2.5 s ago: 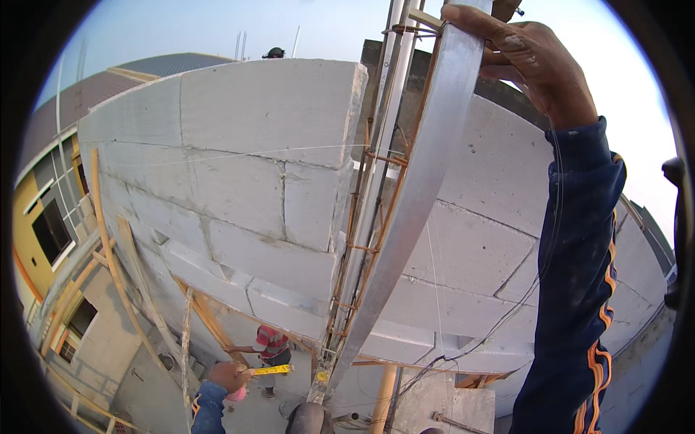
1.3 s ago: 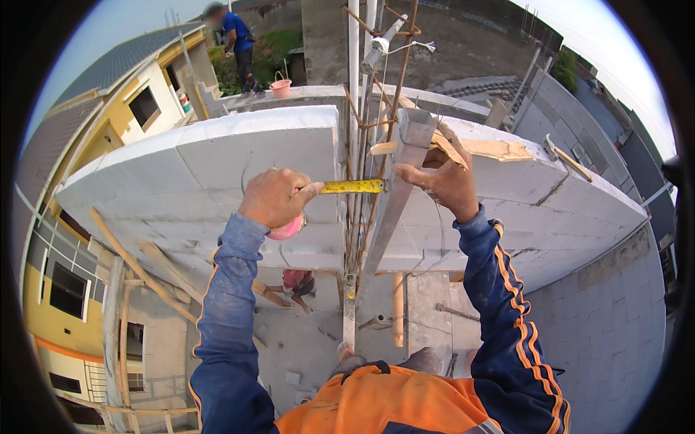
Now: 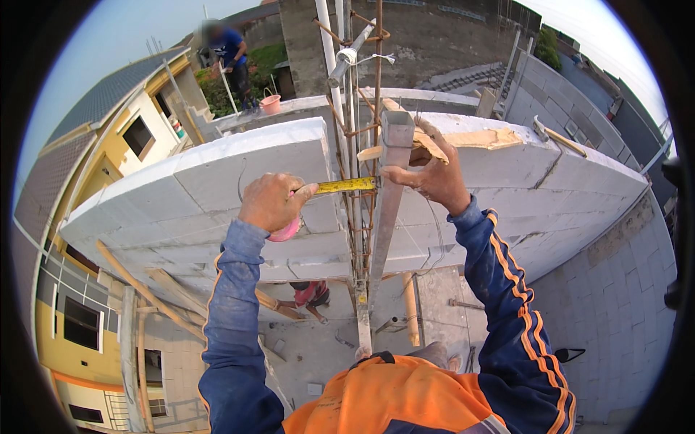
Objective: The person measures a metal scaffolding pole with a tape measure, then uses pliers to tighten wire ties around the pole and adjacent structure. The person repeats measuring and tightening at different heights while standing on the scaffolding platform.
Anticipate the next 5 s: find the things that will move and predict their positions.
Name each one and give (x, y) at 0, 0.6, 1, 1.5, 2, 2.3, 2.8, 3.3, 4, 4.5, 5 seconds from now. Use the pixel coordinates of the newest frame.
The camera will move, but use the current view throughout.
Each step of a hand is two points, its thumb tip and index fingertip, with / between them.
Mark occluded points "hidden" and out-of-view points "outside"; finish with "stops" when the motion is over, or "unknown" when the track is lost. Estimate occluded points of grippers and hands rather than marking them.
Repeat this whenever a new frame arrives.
pink tape measure: (285, 229) (286, 231) (287, 231) (224, 174) (238, 144) (247, 141) (245, 134) stops
left hand: (314, 189)/(298, 197) (315, 190)/(300, 198) (316, 191)/(302, 197) (251, 151)/(235, 137) (266, 126)/(255, 123) (272, 124)/(261, 123) (355, 191)/(332, 165) (393, 185)/(348, 139) (393, 184)/(368, 135) (384, 183)/(367, 141) (367, 171)/(353, 137)
right hand: (384, 173)/(412, 121) (385, 173)/(412, 120) (385, 172)/(412, 120) (386, 173)/(412, 121) (387, 174)/(412, 120) (386, 175)/(413, 121) (385, 178)/(414, 123) (385, 176)/(413, 120) (378, 176)/(411, 123) (378, 176)/(408, 121) (427, 191)/(442, 156)

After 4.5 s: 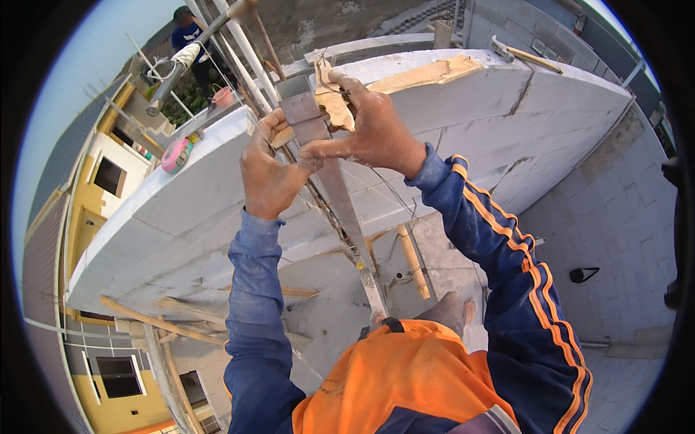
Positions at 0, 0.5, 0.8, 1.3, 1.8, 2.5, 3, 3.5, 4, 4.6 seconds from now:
long steel pliers: hidden hidden hidden (492, 298) (481, 299) (484, 279) (486, 246) (420, 155) (416, 146) (413, 135)
left hand: (322, 157)/(291, 116) (301, 149)/(276, 118) (266, 155)/(241, 131) (241, 149)/(225, 128) (126, 131)/(122, 107) (229, 157)/(202, 121) (322, 158)/(283, 120) (333, 153)/(297, 111) (336, 151)/(301, 112) (335, 153)/(302, 115)
right hand: (308, 155)/(329, 79) (371, 154)/(383, 106) (473, 227)/(476, 223) (475, 320)/(473, 322) (477, 305)/(489, 302) (492, 296)/(493, 291) (494, 264)/(489, 262) (458, 186)/(428, 153) (466, 176)/(419, 151) (447, 140)/(428, 106)

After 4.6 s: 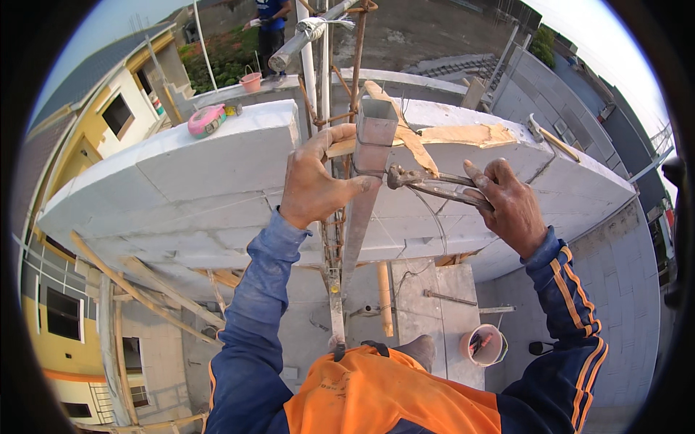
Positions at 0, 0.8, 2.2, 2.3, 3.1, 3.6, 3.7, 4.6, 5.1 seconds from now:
long steel pliers: (437, 184) (443, 188) (435, 216) (437, 207) (432, 206) (432, 216) (430, 216) (441, 204) (454, 198)
right hand: (472, 200)/(468, 166) (489, 236)/(499, 191) (450, 284)/(456, 265) (463, 276)/(467, 249) (466, 261)/(470, 253) (474, 238)/(446, 283) (474, 241)/(444, 279) (479, 255)/(486, 224) (505, 239)/(515, 207)

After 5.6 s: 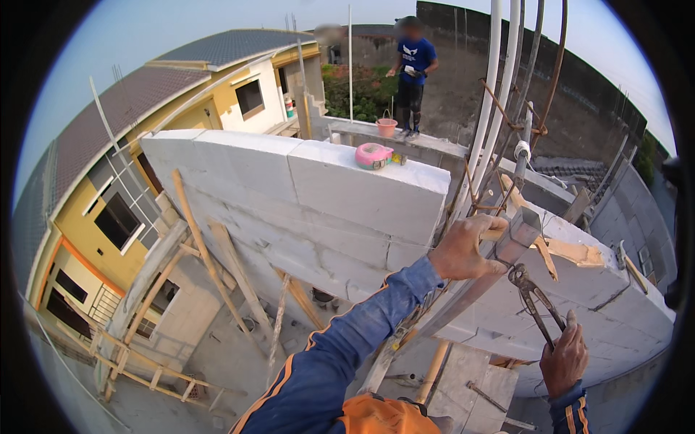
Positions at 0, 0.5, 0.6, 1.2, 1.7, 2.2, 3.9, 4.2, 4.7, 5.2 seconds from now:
long steel pliers: (536, 302) (525, 312) (527, 312) (532, 306) (530, 310) (530, 312) (530, 314) (535, 311) (532, 308) (527, 313)
right hand: (558, 344)/(573, 311) (531, 381)/(539, 354) (531, 381)/(526, 356) (539, 349)/(553, 353) (551, 339)/(530, 375) (528, 366)/(531, 369) (525, 376)/(529, 367) (544, 360)/(568, 331) (537, 363)/(556, 344) (561, 347)/(519, 372)

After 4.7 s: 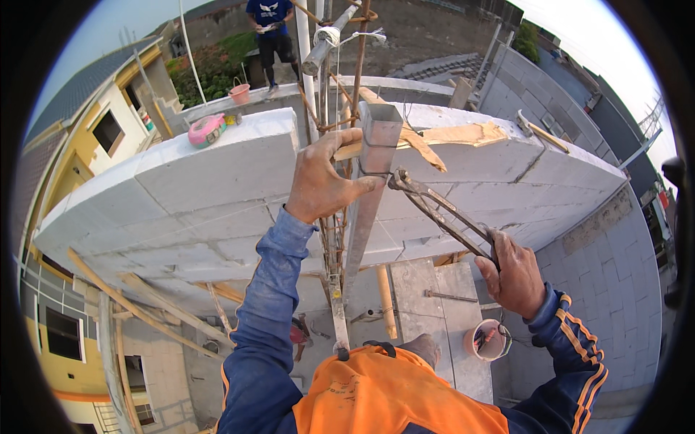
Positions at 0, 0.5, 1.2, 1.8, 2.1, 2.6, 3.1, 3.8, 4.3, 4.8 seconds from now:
long steel pliers: (441, 208) (436, 215) (439, 217) (438, 208) (436, 215) (454, 227) (544, 275) (450, 388) (438, 396) (435, 387)
right hand: (476, 263)/(488, 235) (495, 237)/(461, 277) (475, 272)/(461, 264) (477, 261)/(489, 218) (489, 241)/(459, 261) (485, 266)/(453, 265) (543, 303)/(535, 302) (453, 400)/(453, 403) (436, 405)/(436, 408) (433, 396)/(432, 401)

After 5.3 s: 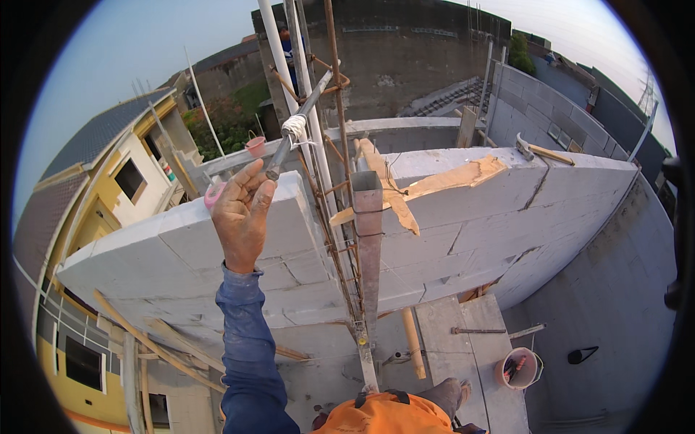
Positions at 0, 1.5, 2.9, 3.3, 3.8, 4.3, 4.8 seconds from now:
pink tape measure: (214, 194) (370, 389) (251, 315) (246, 278) (243, 268) stops
long steel pliers: (456, 424) (384, 366) (445, 332) (442, 337) (445, 335) stops
left hand: (272, 187)/(259, 165) (372, 392)/(372, 372) (267, 302)/(265, 302) (265, 264)/(262, 263) (263, 256)/(260, 255) (261, 252)/(258, 250) (262, 249)/(258, 249)
right hand: (453, 425)/(453, 431) (387, 385)/(388, 380) (436, 359)/(441, 360) (438, 364)/(445, 365) (442, 363)/(447, 362) stops

